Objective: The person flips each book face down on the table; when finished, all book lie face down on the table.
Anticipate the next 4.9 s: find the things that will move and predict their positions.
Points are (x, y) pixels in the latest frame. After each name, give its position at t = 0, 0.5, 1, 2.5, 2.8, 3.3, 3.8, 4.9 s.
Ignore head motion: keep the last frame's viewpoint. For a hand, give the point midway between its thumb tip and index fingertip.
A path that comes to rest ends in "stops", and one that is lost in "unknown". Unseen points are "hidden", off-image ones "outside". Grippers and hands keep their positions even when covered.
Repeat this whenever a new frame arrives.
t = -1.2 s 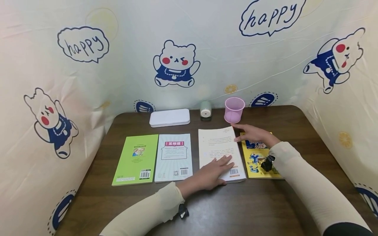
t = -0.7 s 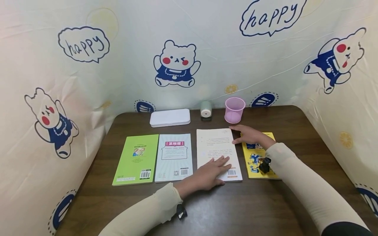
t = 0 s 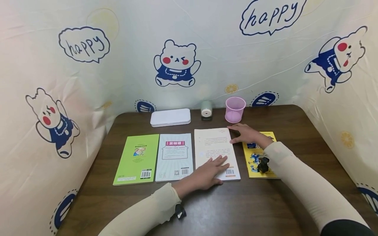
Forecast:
right hand: (224, 134) (229, 134) (239, 135) (260, 135) (260, 136) (260, 136) (260, 136) (253, 133)

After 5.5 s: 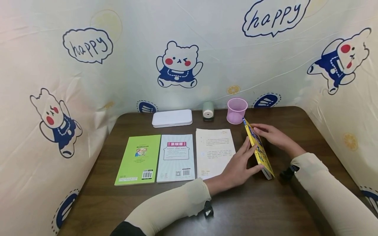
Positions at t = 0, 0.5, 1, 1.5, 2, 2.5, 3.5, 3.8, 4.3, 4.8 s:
yellow illustrated book: (258, 147) (254, 145) (250, 145) (253, 145) (259, 147) (261, 150) (260, 153) (257, 153) stops
left hand: (256, 155) (257, 154) (257, 155) (263, 157) (271, 161) (274, 166) (262, 174) (259, 170) (258, 169) (257, 173)
right hand: (247, 128) (243, 120) (241, 118) (247, 118) (256, 119) (261, 124) (261, 131) (259, 132) stops

